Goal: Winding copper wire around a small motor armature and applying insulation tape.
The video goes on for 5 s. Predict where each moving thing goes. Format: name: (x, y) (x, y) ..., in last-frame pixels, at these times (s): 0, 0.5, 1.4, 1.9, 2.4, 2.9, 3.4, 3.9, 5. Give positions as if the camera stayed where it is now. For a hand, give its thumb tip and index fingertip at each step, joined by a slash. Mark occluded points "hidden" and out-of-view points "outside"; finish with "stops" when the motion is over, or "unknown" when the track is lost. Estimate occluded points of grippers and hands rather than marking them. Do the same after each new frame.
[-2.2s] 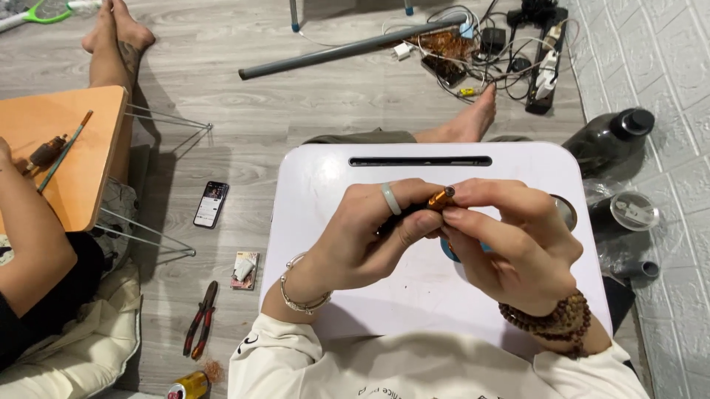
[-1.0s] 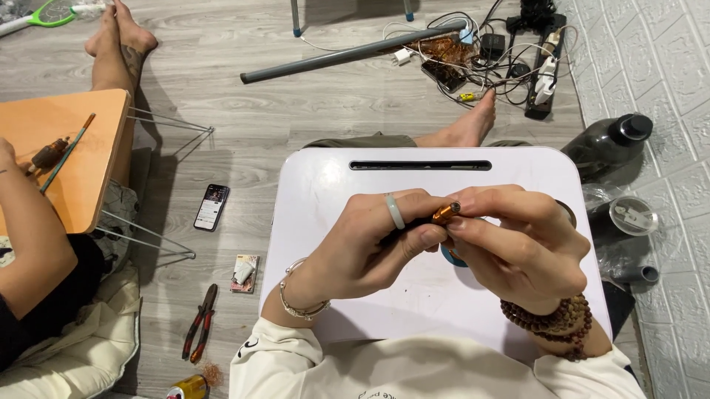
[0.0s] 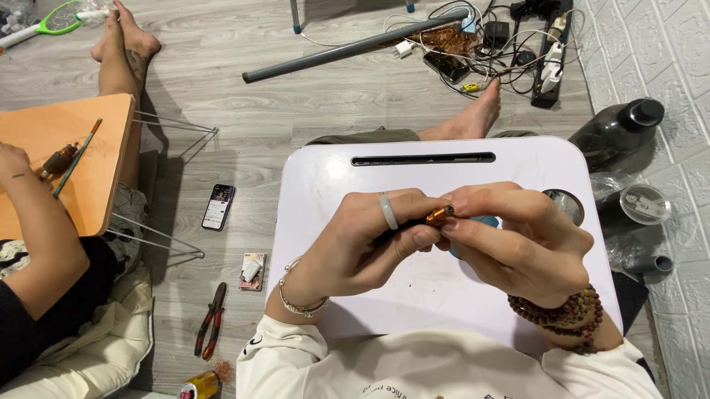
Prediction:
small motor armature with copper winding: (429, 219) (428, 222) (413, 216) (434, 230) (435, 200) (422, 194) (385, 188) (361, 174) (358, 213)
thin copper wire strand: hidden hidden (437, 202) (449, 186) (484, 192) (495, 151) (492, 150) (492, 145) (407, 194)
left hand: (435, 240)/(453, 210) (433, 241)/(458, 212) (420, 226)/(426, 195) (442, 242)/(436, 211) (430, 216)/(437, 196) (428, 204)/(416, 196) (395, 196)/(385, 189) (369, 179)/(356, 180) (368, 223)/(360, 213)
right hand: (437, 235)/(450, 230) (438, 232)/(449, 242) (448, 209)/(448, 198) (453, 172)/(461, 164) (515, 203)/(521, 195) (544, 128)/(550, 128) (586, 118)/(586, 119) (619, 123)/(618, 119) (635, 80)/(624, 58)

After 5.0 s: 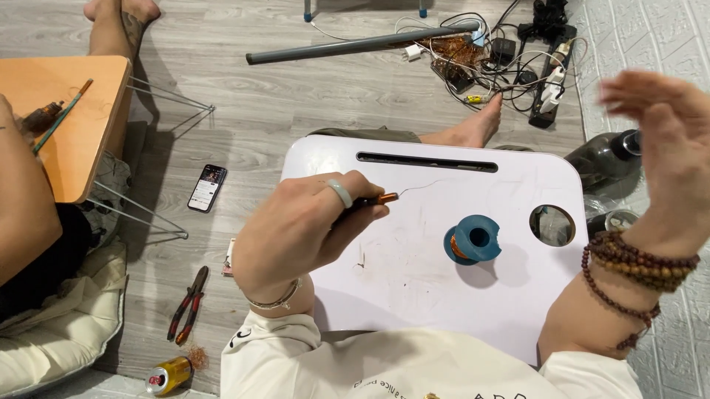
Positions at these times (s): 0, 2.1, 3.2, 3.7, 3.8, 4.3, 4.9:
small motor armature with copper winding: (375, 201) (429, 230) (452, 264) (453, 263) (451, 260) (442, 252) (431, 251)
thin copper wire strand: (427, 185) hidden (451, 249) (449, 248) (448, 245) (450, 229) (465, 206)
left hand: (384, 211)/(377, 200) (421, 231)/(409, 230) (448, 266)/(430, 252) (446, 261)/(428, 252) (448, 259)/(431, 245) (445, 255)/(420, 248) (431, 254)/(407, 251)

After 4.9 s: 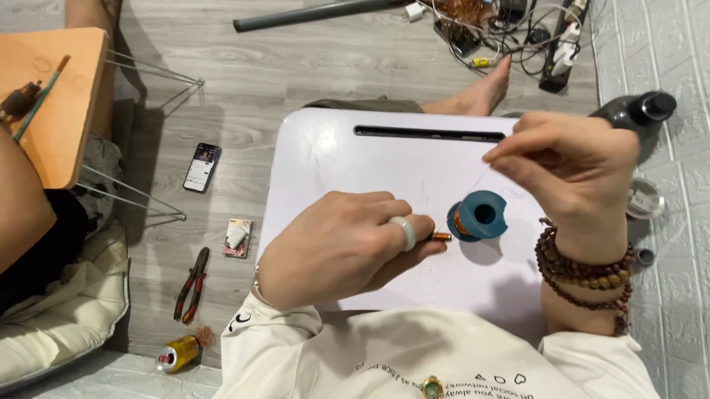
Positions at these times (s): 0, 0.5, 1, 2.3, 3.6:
small motor armature with copper winding: (435, 236) (421, 215) (428, 201) (411, 234) (412, 227)
thin copper wire strand: (474, 186) (473, 173) (490, 196) (455, 233) (464, 257)
left hand: (435, 239)/(409, 236) (426, 220)/(408, 220) (429, 207)/(424, 205) (411, 235)/(406, 229) (414, 229)/(411, 223)
right hand: (495, 169)/(498, 162) (524, 141)/(526, 135) (539, 199)/(536, 193) (486, 239)/(481, 235) (513, 290)/(506, 282)

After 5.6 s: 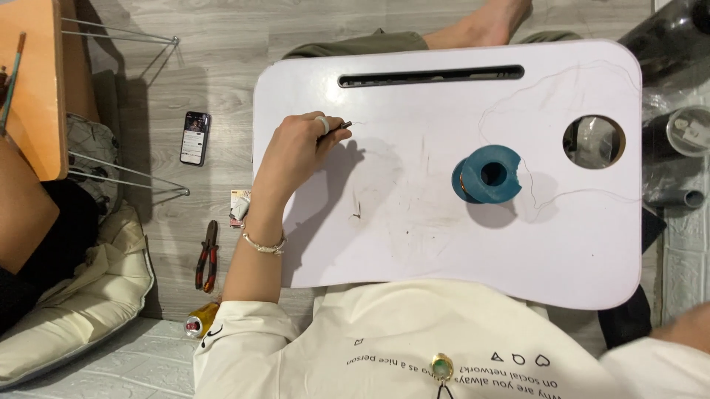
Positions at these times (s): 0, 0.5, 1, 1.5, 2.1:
small motor armature with copper winding: (338, 127) (315, 168) (345, 172) (388, 188) (403, 250)
thin copper wire strand: (488, 122) (418, 170) (400, 162) (407, 217) (416, 232)
left hand: (350, 134)/(344, 127) (316, 175)/(319, 179) (349, 185)/(353, 164) (388, 201)/(387, 178) (395, 265)/(398, 247)

